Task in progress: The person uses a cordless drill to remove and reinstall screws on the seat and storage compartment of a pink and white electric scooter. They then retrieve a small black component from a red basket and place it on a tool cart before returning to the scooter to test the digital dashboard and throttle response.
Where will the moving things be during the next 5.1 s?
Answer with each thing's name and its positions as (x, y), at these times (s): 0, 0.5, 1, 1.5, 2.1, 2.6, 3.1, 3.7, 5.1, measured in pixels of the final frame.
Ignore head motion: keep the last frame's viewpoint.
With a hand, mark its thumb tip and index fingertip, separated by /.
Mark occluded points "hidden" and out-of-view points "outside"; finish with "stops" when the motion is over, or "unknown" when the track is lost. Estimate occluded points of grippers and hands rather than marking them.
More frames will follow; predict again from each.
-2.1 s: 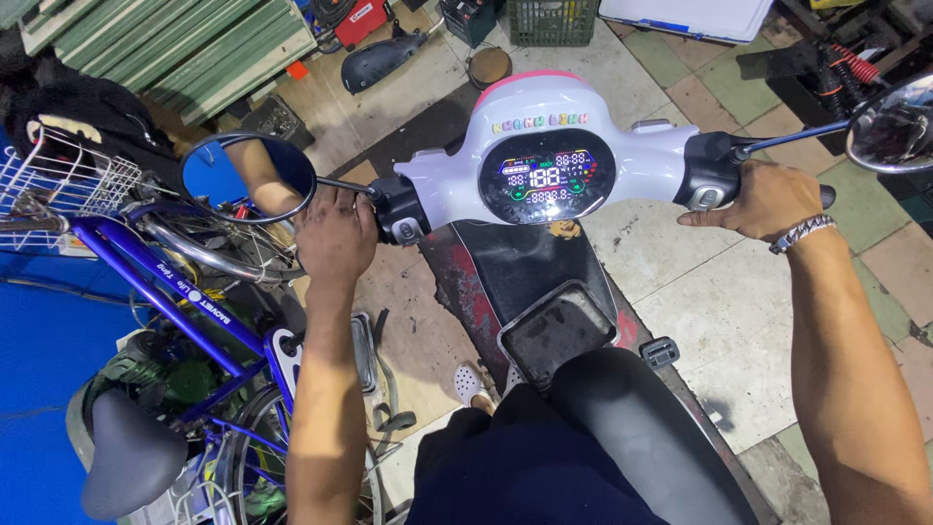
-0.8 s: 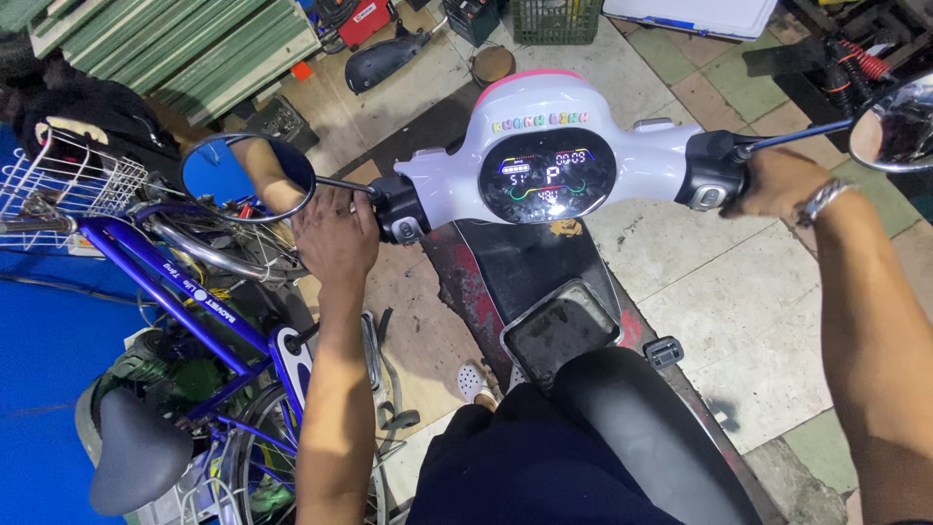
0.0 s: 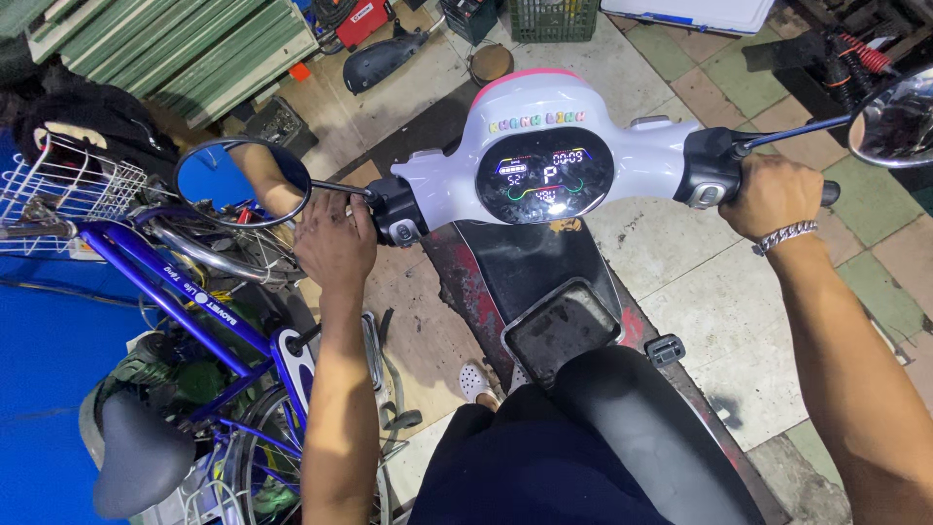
left hand: (356, 196)/(346, 196) (358, 196)/(345, 193) (357, 195)/(344, 194) (357, 195)/(345, 192) (386, 228)/(355, 197) (412, 258)/(358, 198) (377, 247)/(358, 194) (379, 240)/(358, 193) (371, 235)/(356, 194)
right hand: (728, 199)/(745, 185) (684, 225)/(747, 185) (679, 230)/(744, 183) (687, 226)/(740, 178) (696, 231)/(740, 176) (699, 230)/(747, 182) (737, 197)/(759, 142) (739, 195)/(757, 140) (727, 217)/(747, 188)

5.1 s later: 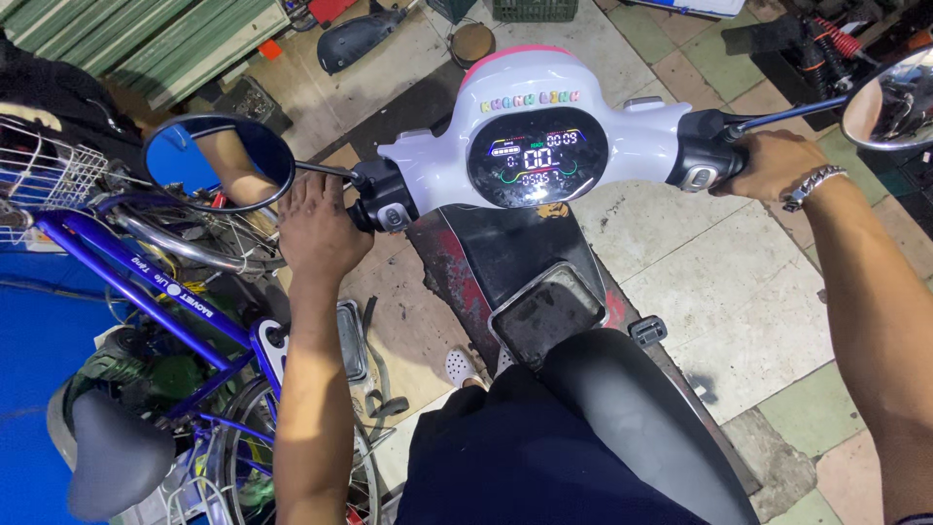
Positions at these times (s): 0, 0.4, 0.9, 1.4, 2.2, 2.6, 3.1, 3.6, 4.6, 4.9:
right hand: (715, 198)/(734, 169) (716, 192)/(738, 167) (727, 179)/(736, 161) (724, 177)/(739, 158) (726, 173)/(741, 160) (728, 173)/(742, 162) (729, 174)/(742, 161) (696, 200)/(742, 167) (703, 182)/(740, 165) (706, 183)/(741, 167)

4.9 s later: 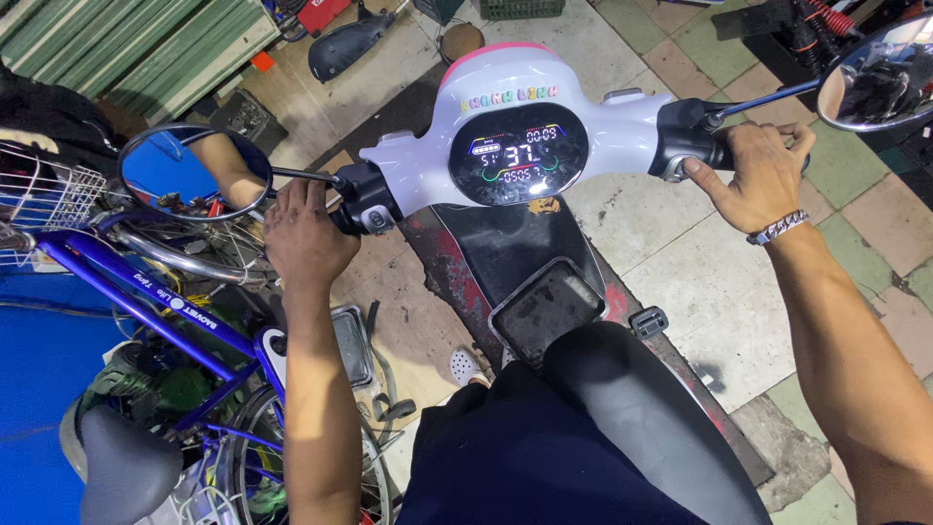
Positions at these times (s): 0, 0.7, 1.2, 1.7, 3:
black scooter throttle grip: (764, 156) (764, 155) (767, 155) (768, 155) (815, 217)
left hand: (343, 226)/(324, 181) (343, 222)/(324, 179) (344, 225)/(324, 178) (348, 224)/(324, 179) (560, 421)/(569, 354)
right hand: (689, 171)/(724, 153) (689, 170)/(726, 155) (687, 170)/(724, 151) (673, 181)/(723, 144) (553, 423)/(572, 404)

